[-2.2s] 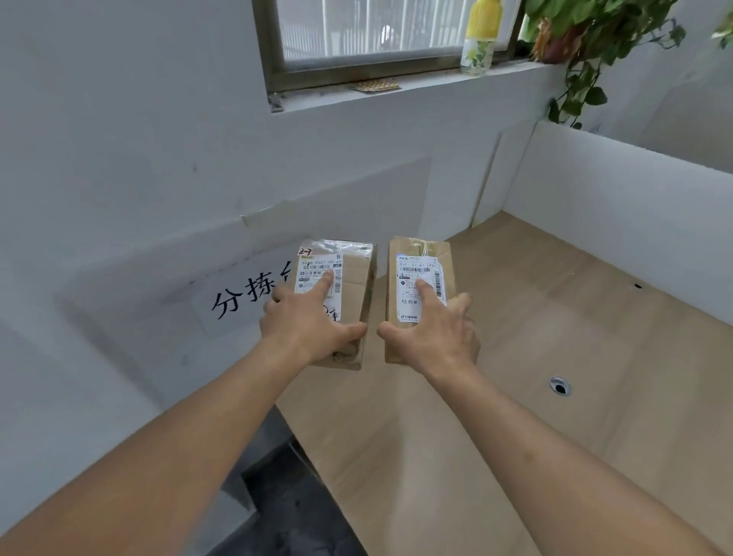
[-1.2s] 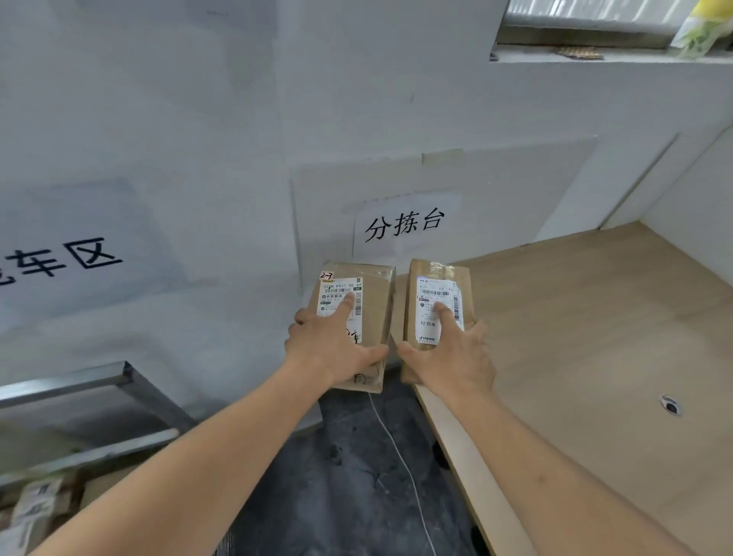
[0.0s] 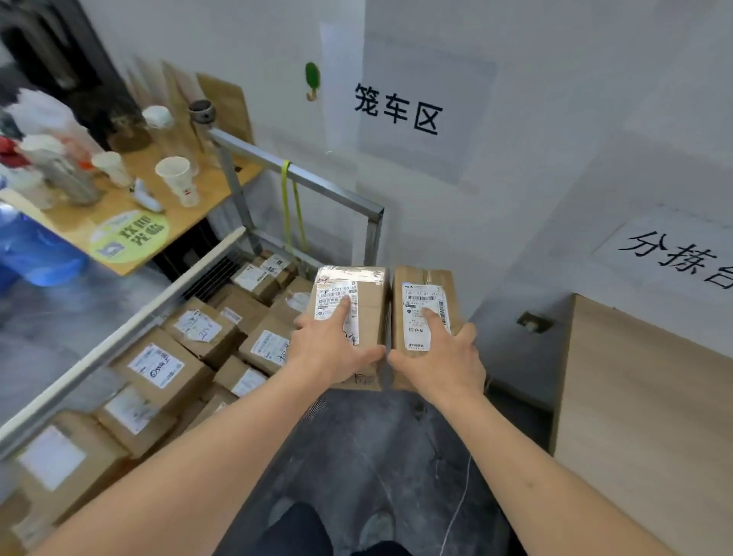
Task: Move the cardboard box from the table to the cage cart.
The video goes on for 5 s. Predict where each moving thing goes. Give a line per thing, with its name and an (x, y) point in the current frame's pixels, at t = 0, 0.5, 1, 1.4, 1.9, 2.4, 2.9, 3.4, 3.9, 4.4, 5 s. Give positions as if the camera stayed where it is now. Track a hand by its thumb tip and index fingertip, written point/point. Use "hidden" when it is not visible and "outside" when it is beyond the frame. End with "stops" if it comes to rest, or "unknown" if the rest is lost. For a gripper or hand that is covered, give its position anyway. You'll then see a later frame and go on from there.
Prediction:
cardboard box marked 2-3 in red: (348, 321) (217, 331) (142, 392) (109, 458) (81, 513) (92, 511) (60, 531) outside outside outside outside
narrow taped cardboard box with white label: (425, 323) (300, 315) (224, 348) (195, 391) (198, 427) (218, 423) stops
left hand: (389, 346)/(343, 294) (256, 343)/(214, 309) (188, 391)/(129, 377) (158, 444)/(89, 445) (132, 495)/(58, 505) (143, 493)/(73, 501) (117, 506)/(36, 523) outside outside (21, 518)/outside outside
right hand: (386, 347)/(429, 305) (253, 345)/(296, 300) (188, 392)/(216, 338) (179, 437)/(185, 386) (180, 470)/(187, 424) (214, 465)/(224, 442) (159, 470)/(160, 455) (38, 535)/(43, 501) outside/(8, 500) (22, 515)/(34, 493) outside/(5, 496)

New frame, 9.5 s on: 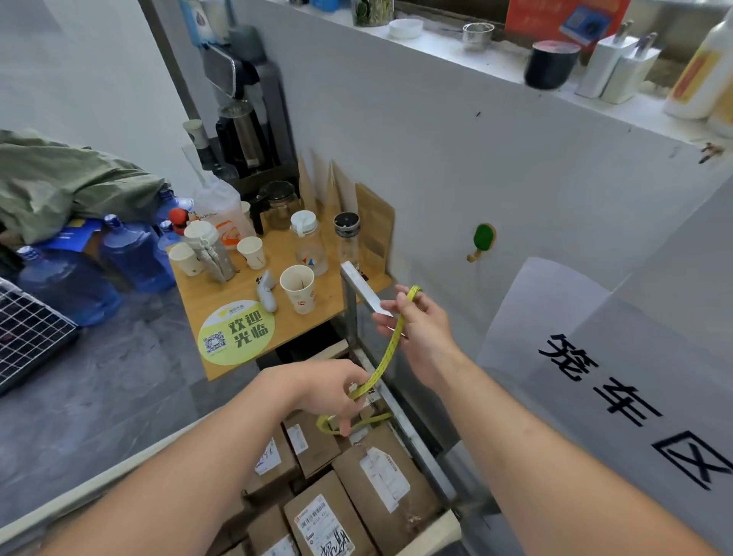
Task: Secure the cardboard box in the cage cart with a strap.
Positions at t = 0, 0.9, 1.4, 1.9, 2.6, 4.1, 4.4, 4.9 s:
yellow strap: (381, 367) (346, 363) (329, 373) (292, 390) (231, 453) outside outside outside
left hand: (352, 411)/(360, 410) (327, 416)/(330, 416) (273, 430)/(317, 410) (275, 404)/(278, 413) (183, 525)/(177, 538) outside outside outside
right hand: (399, 296)/(392, 290) (344, 301)/(327, 296) (354, 297)/(339, 286) (300, 321)/(286, 325) (186, 425)/(203, 412) outside outside outside

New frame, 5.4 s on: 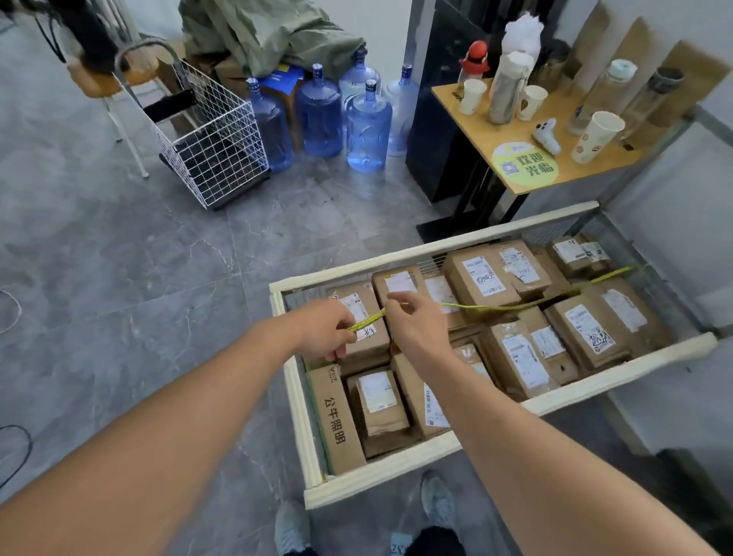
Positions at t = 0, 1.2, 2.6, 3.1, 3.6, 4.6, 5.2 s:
yellow strap: (464, 307) (410, 312) (415, 342) (409, 345) (400, 343) (384, 349) (385, 342)
left hand: (353, 334)/(343, 345) (297, 344)/(281, 351) (299, 361)/(309, 357) (298, 353)/(304, 352) (285, 348)/(292, 337) (286, 388)/(290, 389) (271, 393)/(267, 398)
right hand: (392, 301)/(387, 294) (300, 330)/(316, 311) (326, 372)/(332, 364) (312, 375)/(317, 368) (306, 383)/(306, 376) (306, 379)/(303, 373) (300, 354)/(308, 350)

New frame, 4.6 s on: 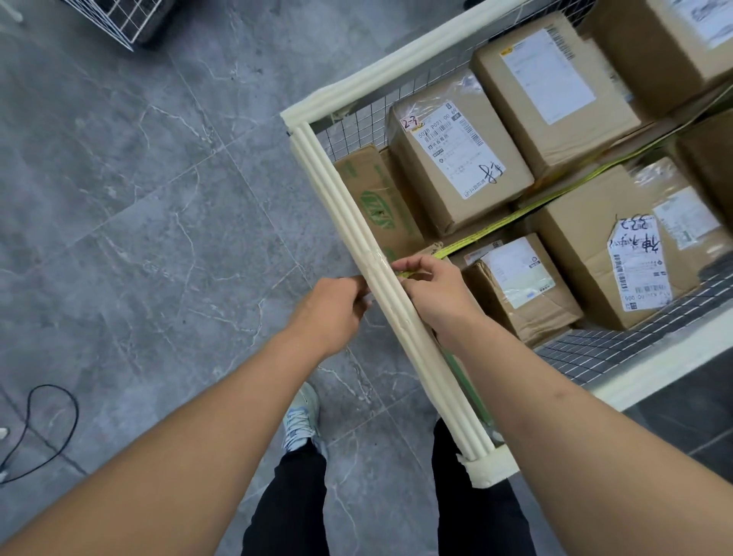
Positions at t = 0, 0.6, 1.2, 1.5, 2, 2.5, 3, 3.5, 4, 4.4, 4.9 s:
yellow strap: (550, 195) (578, 174) (574, 187) (520, 212) (442, 249) (384, 289) (399, 281) (404, 280) (420, 274) stops
left hand: (368, 299)/(372, 299) (348, 314)/(343, 322) (329, 325)/(318, 333) (322, 330)/(299, 339) (311, 329)/(294, 333) (331, 330)/(320, 335) (354, 316)/(352, 315) (363, 309)/(362, 309) (375, 303)/(372, 304) (375, 298)/(372, 301) (378, 294)/(372, 300)
right hand: (399, 279)/(392, 270) (394, 239)/(402, 227) (370, 287)/(372, 259) (353, 292)/(357, 265) (334, 316)/(343, 300) (339, 317)/(343, 316) (359, 306)/(361, 302) (368, 301)/(367, 299) (377, 301)/(373, 296) (380, 301)/(371, 306) (382, 299)/(374, 309)

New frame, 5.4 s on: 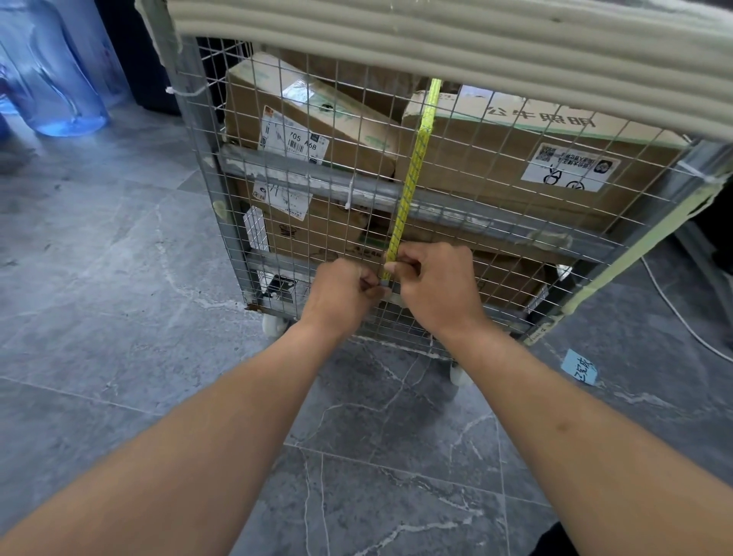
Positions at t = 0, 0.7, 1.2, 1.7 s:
left hand: (381, 292)/(379, 298) (379, 285)/(374, 287) (371, 276)/(371, 287) (360, 280)/(369, 276)
right hand: (402, 264)/(409, 286) (381, 254)/(396, 268) (380, 236)/(387, 256) (389, 252)/(392, 258)

